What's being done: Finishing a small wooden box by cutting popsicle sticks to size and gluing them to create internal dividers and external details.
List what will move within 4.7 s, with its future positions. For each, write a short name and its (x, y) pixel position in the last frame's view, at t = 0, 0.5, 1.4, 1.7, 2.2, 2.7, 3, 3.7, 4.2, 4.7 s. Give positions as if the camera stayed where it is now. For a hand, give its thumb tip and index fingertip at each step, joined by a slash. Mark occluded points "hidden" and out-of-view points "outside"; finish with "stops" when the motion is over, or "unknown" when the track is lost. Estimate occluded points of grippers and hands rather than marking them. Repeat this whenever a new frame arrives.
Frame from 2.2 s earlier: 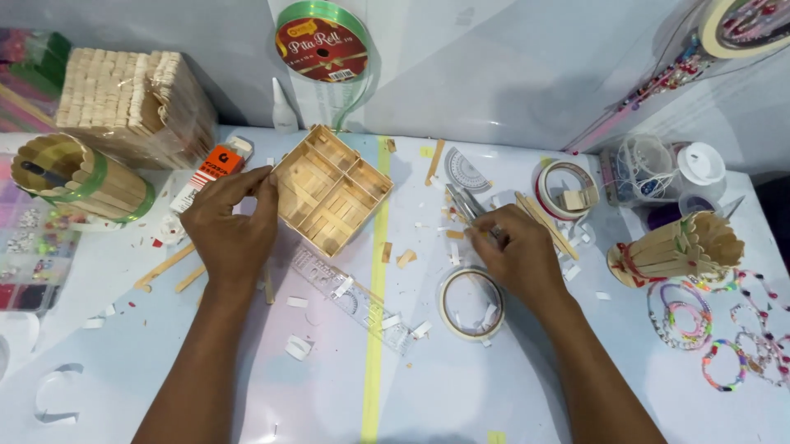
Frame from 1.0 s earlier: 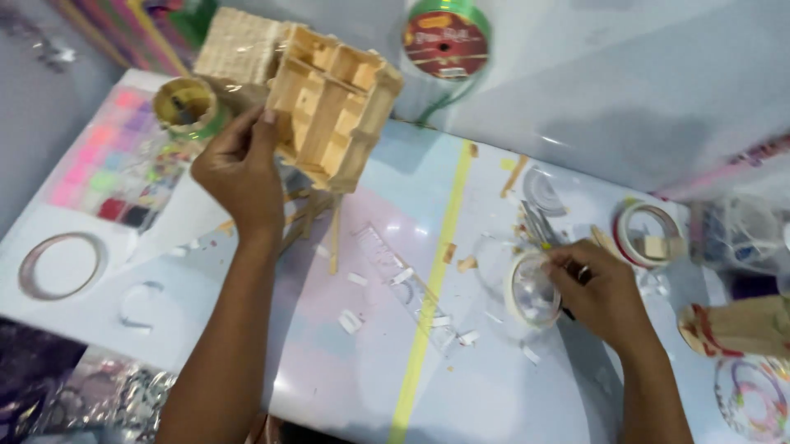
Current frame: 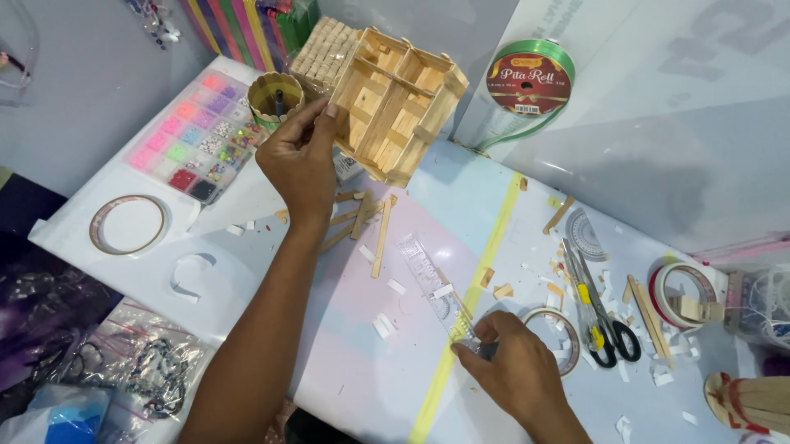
wooden popsicle-stick box with dividers: (395, 106) (399, 109) (399, 113) (404, 119) (448, 182) (464, 211) (462, 207) (467, 202) (465, 208) (463, 210)
white double-sided tape roll: (548, 342) (548, 342) (548, 342) (548, 342) (548, 342) (549, 344) (641, 317) (585, 338) (775, 345) (528, 363)
clear plastic ruler: (441, 294) (441, 296) (499, 189) (472, 179) (512, 203) stops
left hand: (331, 106)/(324, 95) (334, 109)/(324, 96) (345, 109)/(336, 98) (354, 112)/(344, 101) (408, 148)/(408, 140) (428, 169)/(434, 168) (426, 168)/(427, 161) (428, 158)/(428, 158) (427, 167)/(429, 162) (427, 169)/(430, 163)
right hand: (459, 350)/(481, 340) (464, 352)/(484, 337) (555, 223)/(543, 220) (519, 201)/(513, 195) (560, 251)/(552, 241) (576, 333)/(577, 330) (656, 307)/(650, 307) (597, 324)/(593, 332) (750, 315)/(747, 317) (556, 342)/(560, 344)

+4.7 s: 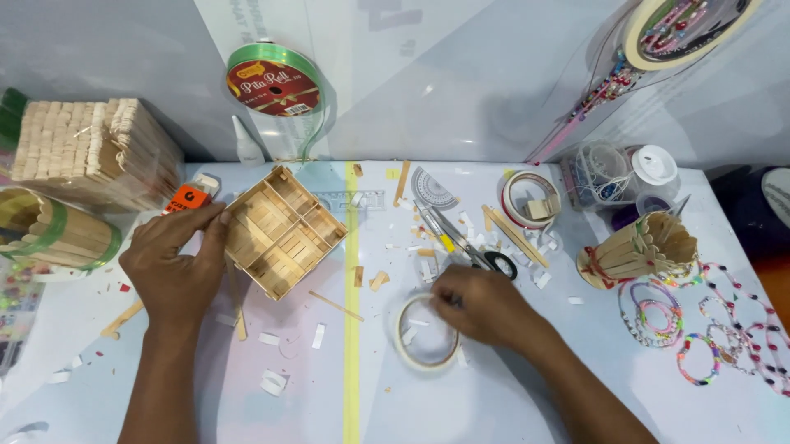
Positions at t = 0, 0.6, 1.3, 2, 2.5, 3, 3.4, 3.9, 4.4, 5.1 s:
wooden popsicle-stick box with dividers: (283, 232) (284, 232) (288, 243) (288, 243) (287, 243) (279, 235) (219, 200) (250, 219) (271, 231) (301, 231)
black-handled scissors with yellow craft knife: (459, 244) (459, 244) (459, 244) (459, 244) (453, 239) (486, 234) (491, 240) (490, 243) (499, 253) (499, 253)
left hand: (220, 212)/(217, 206) (220, 214)/(219, 208) (231, 222)/(234, 217) (233, 223)/(235, 218) (231, 224)/(234, 218) (217, 220)/(218, 212) (142, 201)/(131, 193) (176, 208)/(172, 205) (207, 222)/(200, 220) (219, 230)/(215, 215)
right hand: (434, 303)/(439, 302) (492, 230)/(496, 215) (487, 219)/(485, 216) (493, 213)/(500, 201) (455, 252)/(465, 240) (484, 240)/(494, 228) (492, 247)/(501, 243) (486, 240)/(509, 230) (375, 266)/(369, 217) (366, 246)/(358, 216)

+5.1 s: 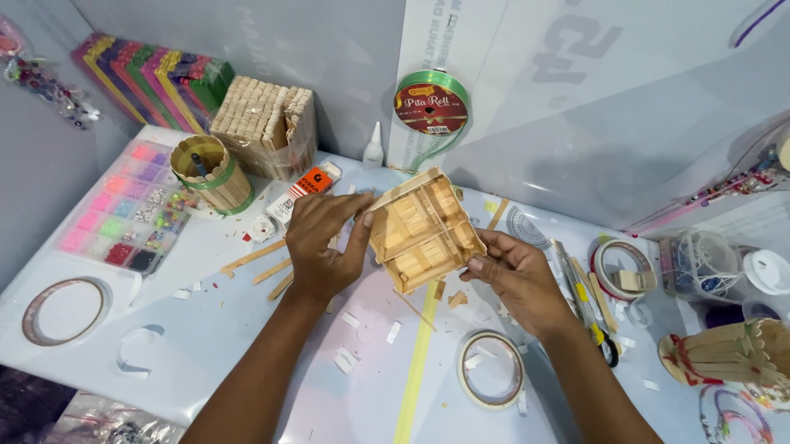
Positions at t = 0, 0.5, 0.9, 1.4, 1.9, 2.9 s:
wooden popsicle-stick box with dividers: (425, 231) (447, 224) (455, 257) (448, 221) (437, 235) (428, 264)
left hand: (372, 210)/(374, 197) (412, 261)/(409, 215) (408, 252)/(419, 223) (402, 251)/(393, 189) (398, 246)/(384, 187) (397, 257)/(393, 223)
right hand: (471, 261)/(465, 233) (485, 263)/(485, 225) (478, 270)/(493, 221) (473, 259)/(477, 233) (466, 270)/(466, 253) (469, 287)/(470, 261)

